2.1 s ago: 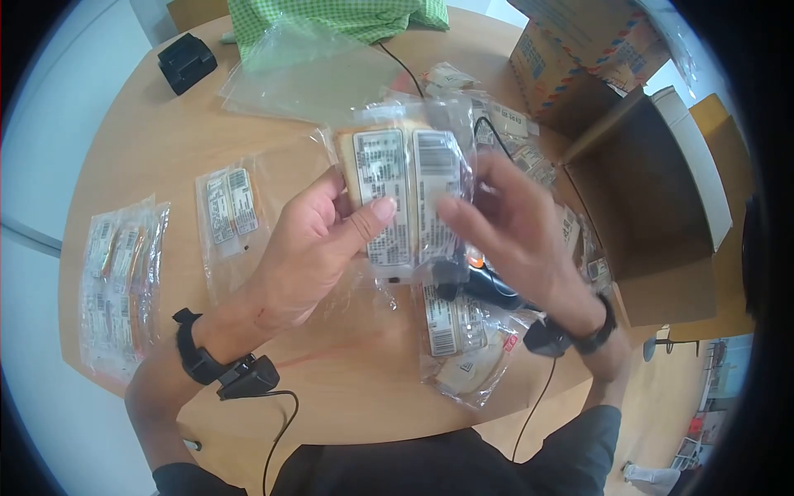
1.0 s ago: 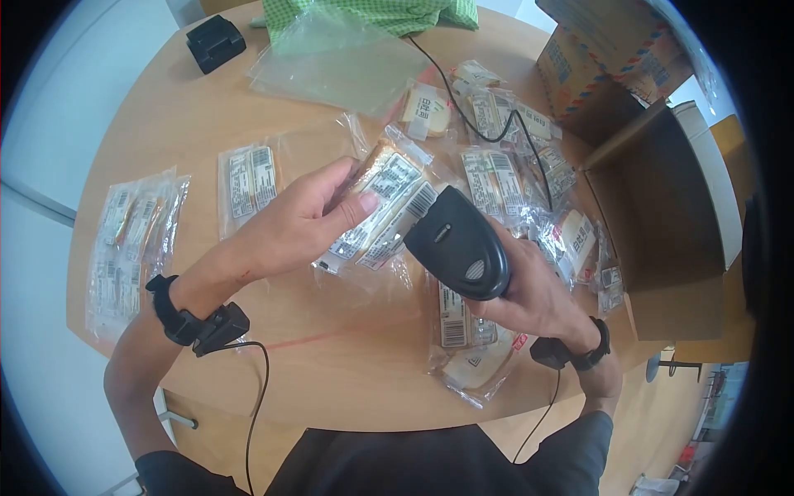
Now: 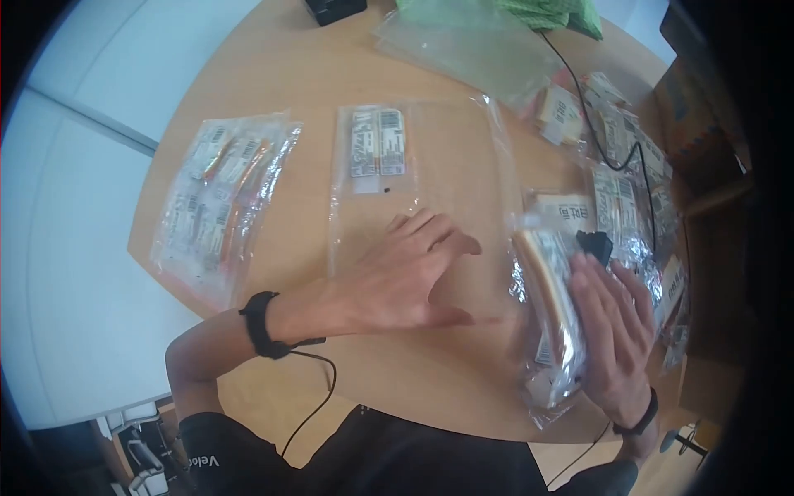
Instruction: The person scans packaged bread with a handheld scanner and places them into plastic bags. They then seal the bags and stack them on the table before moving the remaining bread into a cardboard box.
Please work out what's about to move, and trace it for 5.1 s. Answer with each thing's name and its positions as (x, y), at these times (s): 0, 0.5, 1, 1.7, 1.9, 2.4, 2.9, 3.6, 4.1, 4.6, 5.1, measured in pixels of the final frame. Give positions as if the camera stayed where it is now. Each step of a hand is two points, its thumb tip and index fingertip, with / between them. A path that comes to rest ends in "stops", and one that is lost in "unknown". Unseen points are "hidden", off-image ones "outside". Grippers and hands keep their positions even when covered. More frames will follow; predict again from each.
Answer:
black handheld barcode scanner: (595, 250) (595, 250) (595, 250) (595, 250) (599, 283) (666, 247) (721, 331) (636, 274) (587, 301) (592, 313) (592, 313)
wrapped bread slice: (550, 310) (487, 273) (465, 162) (462, 128) stops
wrapped bread slice: (572, 330) (572, 330) (572, 330) (572, 330) (572, 330) (572, 330) (615, 302) (590, 201) (514, 191) (557, 347) (522, 311)
clear zip bag with red seal: (422, 205) (446, 209) (431, 204) (453, 216) (453, 216) (453, 216) (453, 216) (453, 216) (453, 216) (453, 216) (436, 202)
left hand: (464, 302)/(471, 259) (444, 268)/(455, 258) (411, 383)/(424, 332) (447, 387)/(469, 360) (523, 400)/(554, 382) (567, 333)/(594, 283) (610, 297)/(611, 266) (566, 207)/(558, 171) (490, 176)/(466, 173) (482, 390)/(488, 296) (401, 292)/(412, 284)
right hand: (572, 311)/(576, 277) (481, 342)/(458, 304) (448, 306)/(449, 278) (555, 378)/(553, 342) (608, 328)/(622, 260) (643, 285)/(698, 213) (679, 332)/(742, 285) (600, 311)/(666, 214) (586, 342)/(609, 257) (550, 371)/(552, 356) (531, 351)/(518, 325)

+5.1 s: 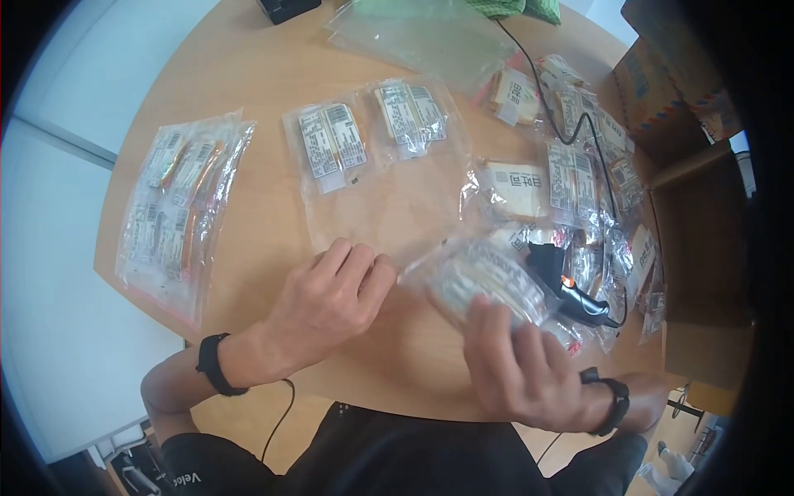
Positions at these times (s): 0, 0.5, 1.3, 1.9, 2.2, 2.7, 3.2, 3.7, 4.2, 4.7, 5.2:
black handheld barcode scanner: (558, 283) (558, 283) (558, 283) (558, 283) (558, 283) (547, 274) (590, 239) (589, 251) (576, 270) (566, 286) (566, 286)
wrapped bread slice: (481, 288) (393, 218) (353, 230) (368, 250) stops
wrapped bread slice: (572, 180) (572, 180) (569, 179) (626, 164) (540, 228) (458, 159) (504, 180) (486, 151) (539, 281) (399, 326) (429, 222)
clear zip bag with red seal: (385, 186) (383, 188) (406, 190) (406, 190) (406, 190) (406, 190) (406, 190) (406, 190) (406, 190) (385, 199) (375, 200)
left hand: (359, 281)/(369, 271) (347, 284)/(356, 263) (354, 308)/(363, 249) (451, 280)/(454, 233) (530, 223)/(542, 217) (461, 144)/(454, 120) (511, 175)/(507, 140) (497, 147)/(487, 112) (535, 328)/(515, 237) (351, 281)/(356, 264) (334, 295)/(350, 248)
right hand: (498, 328)/(481, 302) (426, 301)/(402, 255) (583, 217)/(572, 175) (655, 216)/(652, 171) (549, 316)/(553, 285) (553, 309)/(568, 237) (583, 305)/(597, 191) (590, 294)/(610, 199) (535, 318)/(574, 245) (444, 352)/(413, 333) (447, 276)/(424, 241)

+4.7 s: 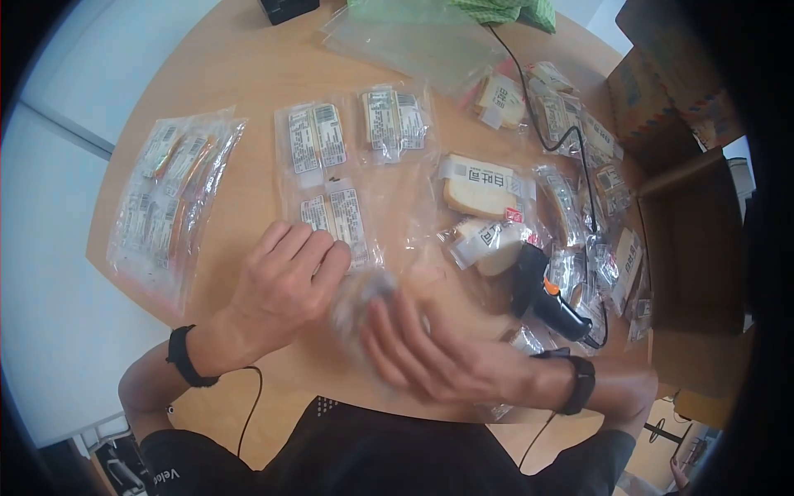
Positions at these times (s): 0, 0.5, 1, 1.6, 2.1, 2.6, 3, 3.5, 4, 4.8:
wrapped bread slice: (393, 120) (393, 120) (393, 120) (393, 120) (377, 124) (381, 128) (383, 133) (394, 170) (189, 100) (197, 146)
wrapped bread slice: (316, 136) (316, 136) (316, 136) (316, 136) (292, 139) (298, 140) (300, 122) (315, 137) (136, 95) (159, 147)
wrapped bread slice: (333, 223) (333, 223) (333, 223) (333, 223) (285, 222) (288, 221) (260, 191) (257, 208) (88, 194) (133, 219)
wrapped bread slice: (370, 316) (406, 219) (405, 224) (381, 224) (381, 215) (380, 220) (360, 211) (335, 257) (144, 203) (161, 235)
clear zip bag with red seal: (360, 192) (353, 195) (357, 191) (336, 196) (330, 187) (334, 191) (319, 170) (316, 204) (128, 158) (170, 187)
left hand: (326, 272)/(331, 255) (312, 287)/(328, 242) (338, 319)/(359, 273) (288, 302)/(291, 289) (273, 289)/(265, 272) (266, 257)/(255, 257) (221, 236)/(245, 230) (265, 255)/(281, 254) (100, 235)/(117, 227) (118, 278)/(117, 273)
right hand: (414, 344)/(382, 323) (422, 273)/(400, 237) (435, 277)/(418, 233) (443, 300)/(428, 275) (444, 261)/(447, 266) (432, 263)/(442, 263) (411, 254)/(412, 247) (404, 129)/(419, 119) (202, 65)/(213, 64) (285, 39)/(294, 34)

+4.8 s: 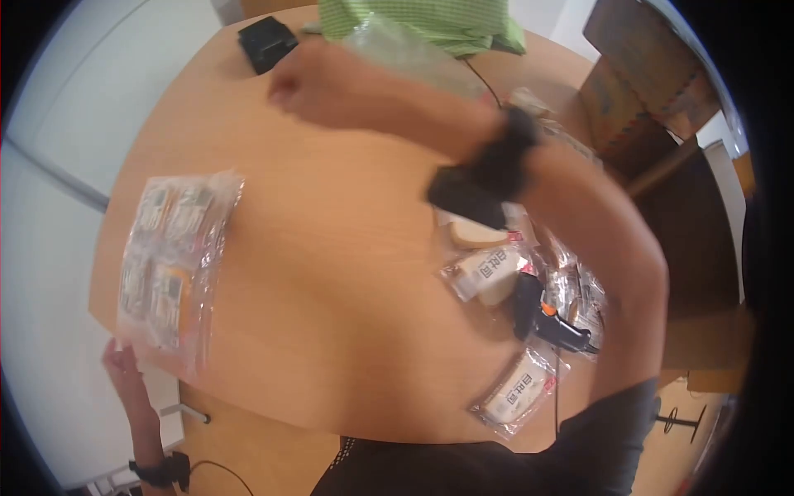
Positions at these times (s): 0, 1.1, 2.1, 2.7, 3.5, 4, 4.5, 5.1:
black handheld barcode scanner: (543, 316) (545, 314) (553, 287) (548, 282) (541, 276) (547, 271) (562, 269) (555, 294)
wrapped bread slice: (519, 392) (519, 392) (523, 378) (566, 280) (446, 194) (481, 223) (448, 225) (523, 324)
clear zip bag with red seal: hidden (404, 94) (388, 249) (391, 282) stops
left hand: (129, 343)/(126, 337) (408, 103)/(401, 103) (373, 344)/(389, 297) (530, 326)/(517, 263) (449, 174)/(442, 163) (487, 208)/(484, 185) (454, 206)/(444, 193) (432, 373)/(432, 322)
right hand: (276, 107)/(283, 100) (552, 343)/(564, 308) (549, 375)/(540, 359) (558, 312)/(560, 305) (544, 310)/(563, 245) (548, 317)/(557, 239) (566, 305)/(581, 234) (529, 337)/(536, 300)

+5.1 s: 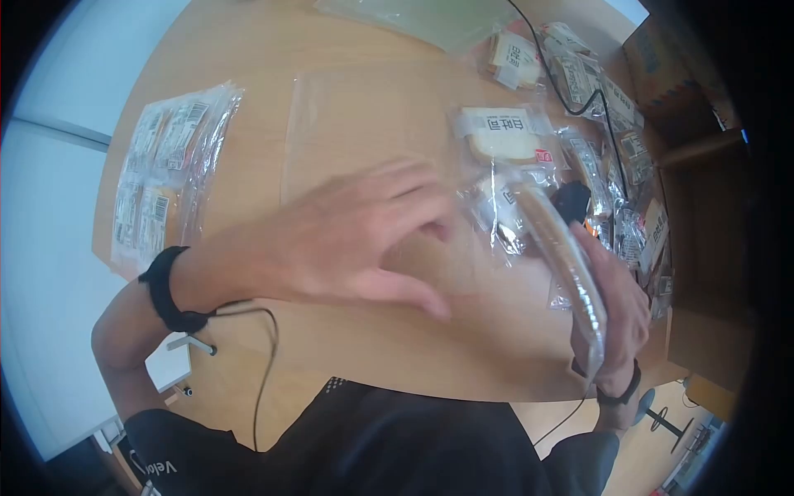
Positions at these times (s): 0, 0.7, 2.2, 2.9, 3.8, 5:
black handheld barcode scanner: (573, 207) (573, 207) (573, 207) (573, 207) (562, 200) (598, 210)
wrapped bread slice: (561, 264) (405, 215) (323, 91) stops
wrapped bread slice: (501, 135) (501, 135) (501, 135) (557, 86) (502, 125) (499, 116)
clear zip bag with red seal: (378, 180) (383, 185) (394, 169) stops
left hand: (435, 313)/(443, 244) (382, 219)/(385, 210) (399, 366)/(438, 321) (473, 109)/(455, 100) (482, 113)/(473, 108) (483, 104)/(475, 105)
right hand: (560, 286)/(578, 236) (412, 284)/(394, 246) (540, 154)/(509, 104) (610, 92)/(584, 67) (574, 253)/(589, 171) (596, 261)/(616, 203)

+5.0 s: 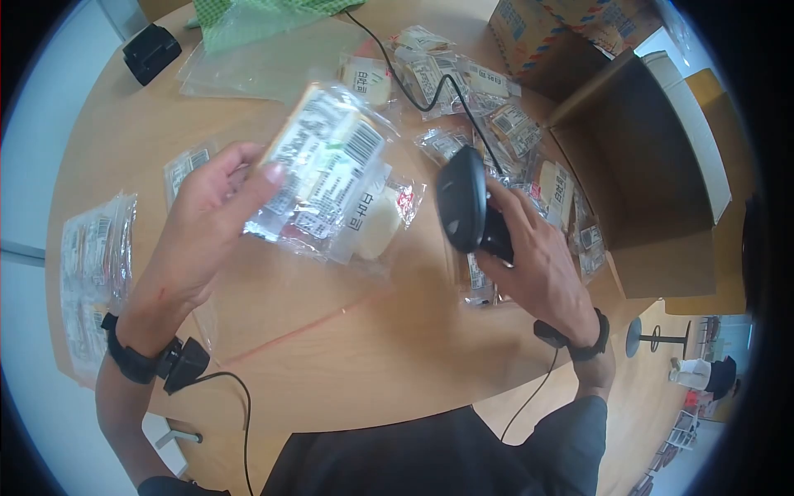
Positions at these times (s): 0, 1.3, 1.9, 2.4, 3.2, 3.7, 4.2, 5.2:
black handheld barcode scanner: (469, 205) (457, 230) (457, 230) (457, 230) (441, 210) (527, 219) (475, 239) (465, 207)
wrapped bread slice: (319, 167) (277, 382) (267, 222) (263, 151) (270, 134) stops
wrapped bread slice: (375, 216) (375, 216) (375, 216) (375, 216) (375, 216) (396, 163) (396, 186) (371, 157)
clear zip bag with red seal: (273, 248) (251, 237) (254, 241) (254, 237) (274, 235) stops
left hand: (287, 170)/(295, 165) (263, 299)/(261, 289) (309, 405)/(284, 347) (307, 407)/(286, 346) (388, 184)/(405, 158) (366, 187)/(363, 166) (403, 166)/(386, 165) (338, 154)/(331, 131)
right hand: (477, 257)/(482, 193) (351, 382)/(317, 377) (310, 328)/(303, 293) (284, 253)/(276, 215) (469, 250)/(453, 183) (521, 260)/(564, 167) (481, 291)/(505, 192) (474, 260)/(488, 161)

